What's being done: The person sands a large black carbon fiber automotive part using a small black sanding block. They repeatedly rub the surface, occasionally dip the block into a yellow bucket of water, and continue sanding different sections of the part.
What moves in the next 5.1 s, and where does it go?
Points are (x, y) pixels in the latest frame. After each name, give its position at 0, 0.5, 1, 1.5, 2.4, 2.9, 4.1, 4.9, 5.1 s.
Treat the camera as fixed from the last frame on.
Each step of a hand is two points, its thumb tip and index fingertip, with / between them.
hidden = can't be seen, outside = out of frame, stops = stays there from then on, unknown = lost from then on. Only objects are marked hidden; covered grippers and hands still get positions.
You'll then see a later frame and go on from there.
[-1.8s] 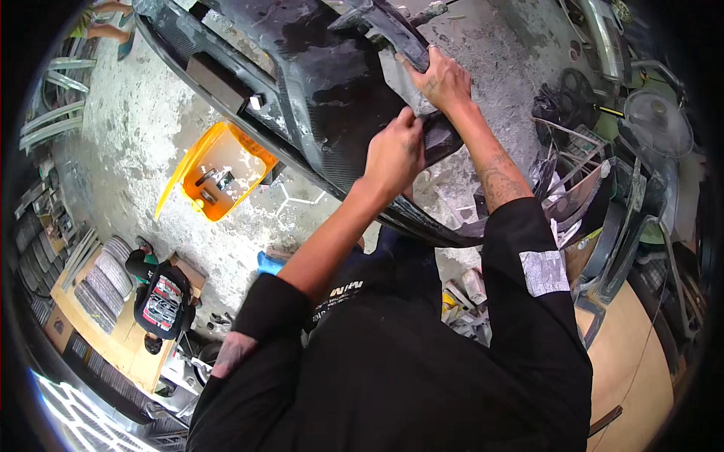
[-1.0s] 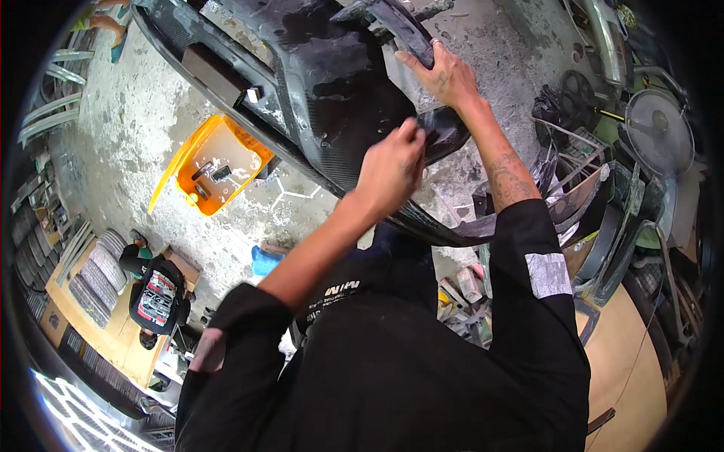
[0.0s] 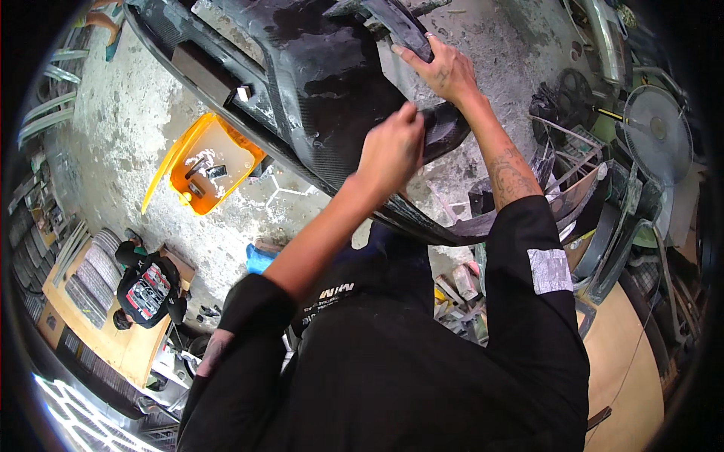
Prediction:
dark sandpaper sheet: (419, 114) (402, 145) (424, 103) (411, 125) (415, 114) (428, 91) (428, 88) (415, 114) (413, 109)
left hand: (422, 132)/(422, 127) (411, 154)/(412, 147) (422, 125)/(420, 123) (414, 148)/(411, 147) (416, 133)/(413, 137) (426, 106)/(424, 109) (425, 109)/(421, 112) (417, 132)/(414, 134) (413, 131)/(408, 135)
right hand: (396, 56)/(430, 38) (399, 59)/(430, 40) (397, 59)/(427, 34) (402, 55)/(431, 38) (394, 61)/(430, 41) (393, 59)/(425, 36) (409, 63)/(392, 50) (410, 71)/(412, 43) (415, 55)/(405, 38)

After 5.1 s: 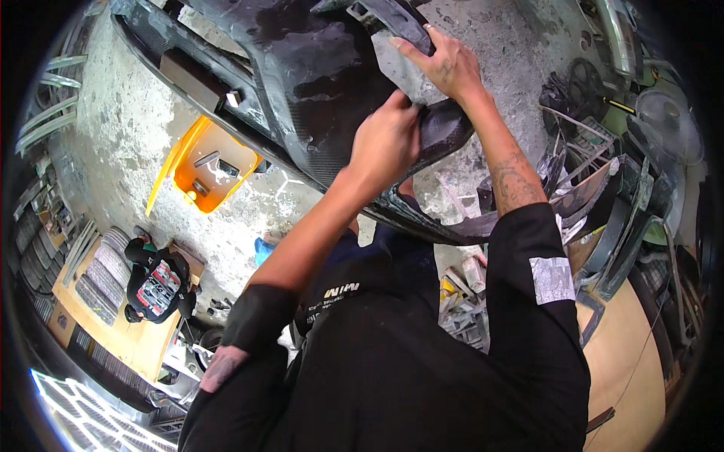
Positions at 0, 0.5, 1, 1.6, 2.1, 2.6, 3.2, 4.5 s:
dark sandpaper sheet: (413, 104) (415, 103) (417, 102) (419, 104) (403, 108) (381, 152) (286, 203) (420, 330)
narrow black sanding stick: hidden hidden hidden hidden hidden hidden (286, 203) (411, 342)
left hand: (414, 128)/(409, 133) (378, 121)/(379, 111) (412, 123)/(411, 119) (415, 125)/(411, 123) (397, 122)/(397, 118) (380, 180)/(380, 164) (282, 217)/(283, 202) (416, 353)/(429, 325)
right hand: (414, 45)/(403, 26) (424, 47)/(398, 35) (422, 48)/(388, 38) (412, 52)/(398, 34) (436, 47)/(399, 36) (410, 47)/(420, 29) (449, 126)/(467, 113) (439, 326)/(446, 308)

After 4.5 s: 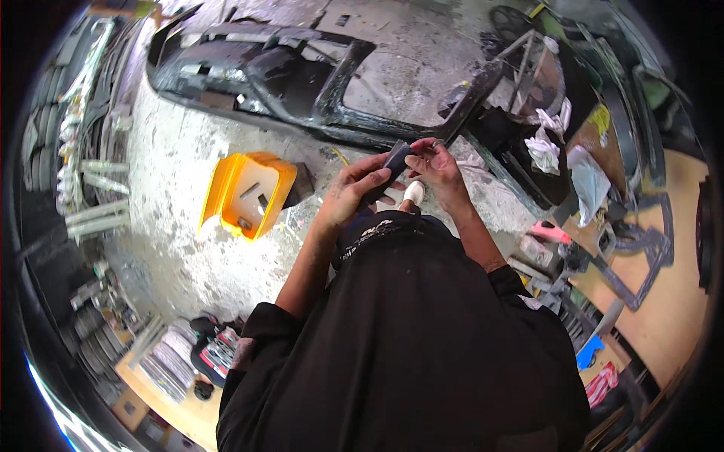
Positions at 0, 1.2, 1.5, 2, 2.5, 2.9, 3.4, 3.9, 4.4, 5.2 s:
dark sandpaper sheet: (393, 166) (292, 238) (299, 228) (246, 194) (245, 189) (267, 187) (288, 179) (287, 189) (275, 179) (271, 186)
narrow black sanding stick: (385, 174) (281, 235) (294, 273) (293, 268) (286, 257) (254, 210) hidden hidden hidden hidden
left hand: (387, 171)/(397, 157) (281, 242)/(282, 232) (290, 272)/(292, 276) (294, 272)/(292, 267) (286, 261)/(287, 256) (258, 214)/(257, 206) (281, 205)/(282, 203) (275, 206)/(275, 205) (267, 188)/(270, 187) (257, 191)/(268, 190)
right hand: (409, 158)/(413, 149) (294, 240)/(296, 228) (298, 228)/(303, 216) (245, 191)/(244, 181) (242, 187)/(241, 180) (266, 186)/(265, 175) (286, 178)/(288, 169) (284, 188)/(288, 179) (275, 186)/(273, 183) (272, 174)/(283, 165)

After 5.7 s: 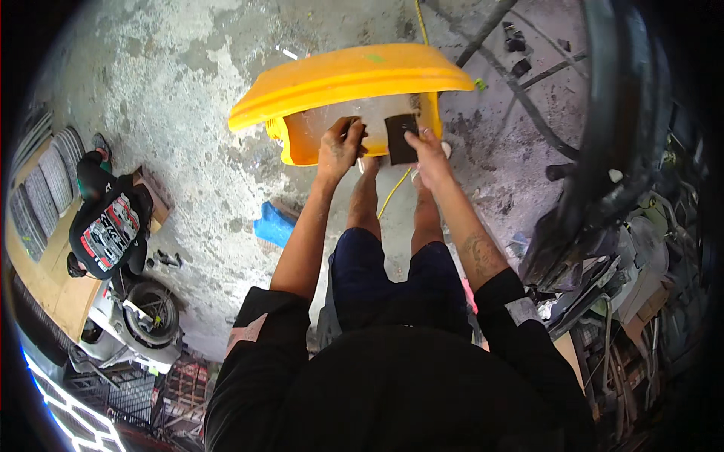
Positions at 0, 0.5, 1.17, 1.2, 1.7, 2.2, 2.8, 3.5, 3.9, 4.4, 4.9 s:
dark sandpaper sheet: (402, 138) (469, 197) (550, 318) (548, 321) (562, 324) (559, 344) (555, 346) (566, 324) (583, 308) (595, 303) (590, 291)
flat black rectangular sanding block: (355, 138) (451, 179) (558, 328) (558, 327) (572, 338) hidden hidden hidden hidden hidden (615, 302)
left hand: (361, 122)/(362, 123) (471, 181)/(470, 153) (574, 321)/(574, 296) (573, 321)/(573, 294) (573, 337)/(580, 316) (583, 347)/(581, 327) (574, 344)/(573, 328) (569, 326)/(587, 316) (577, 319)/(604, 311) (589, 314)/(613, 308) (624, 298)/(626, 270)
right hand: (406, 131)/(408, 127) (483, 210)/(481, 188) (558, 322)/(562, 307) (557, 324)/(561, 311) (571, 321)/(581, 299) (567, 338)/(584, 325) (564, 344)/(574, 335) (575, 319)/(578, 310) (578, 314)/(590, 287) (588, 309)/(602, 280) (593, 306)/(606, 278)

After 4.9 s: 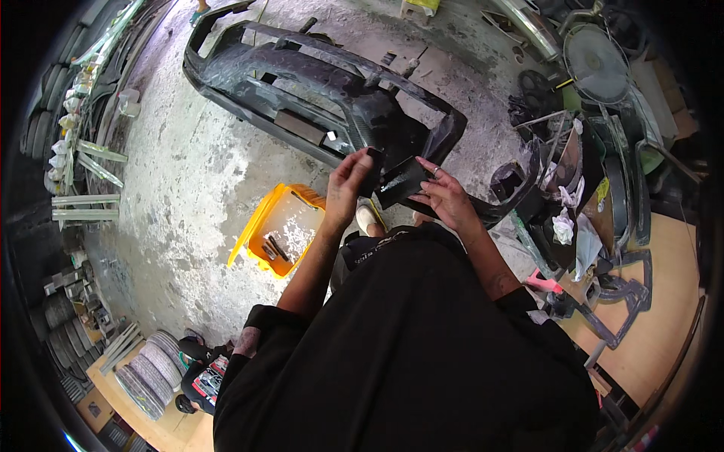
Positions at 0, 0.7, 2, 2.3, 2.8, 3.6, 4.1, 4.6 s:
flat black rectangular sanding block: (371, 172) (391, 176) (391, 184) hidden hidden hidden (396, 184) (395, 183)
left hand: (369, 162)/(370, 149) (398, 183)/(394, 160) (400, 190)/(394, 170) (409, 196)/(401, 167) (409, 199)/(403, 170) (406, 202)/(401, 174) (399, 205)/(393, 175) (386, 188)/(387, 172)
right hand: (424, 184)/(416, 158) (421, 184)/(412, 158) (427, 189)/(421, 164) (422, 192)/(416, 165) (419, 195)/(411, 167) (411, 192)/(408, 171) (418, 185)/(417, 168) (414, 192)/(413, 166)

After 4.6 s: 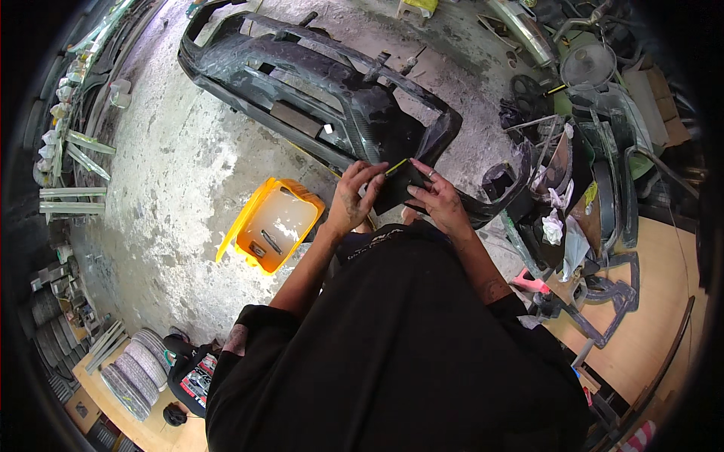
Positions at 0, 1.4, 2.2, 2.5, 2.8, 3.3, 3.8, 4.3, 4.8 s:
dark sandpaper sheet: (396, 186) (394, 183) (398, 183) (399, 184) (403, 188) (399, 184) (358, 183) stops
flat black rectangular sanding block: (394, 177) (391, 182) (396, 181) (398, 180) (400, 185) (398, 184) (358, 183) stops
left hand: (385, 183)/(386, 166) (393, 199)/(388, 171) (398, 197)/(391, 172) (400, 194)/(391, 174) (410, 199)/(400, 161) (402, 193)/(401, 166) (368, 187)/(362, 164) stops
right hand: (413, 188)/(411, 162) (414, 190)/(403, 164) (407, 183)/(408, 161) (406, 186)/(407, 163) (408, 187)/(412, 167) (415, 181)/(412, 172) (425, 186)/(419, 187) (420, 191)/(416, 189) (426, 204)/(425, 202)

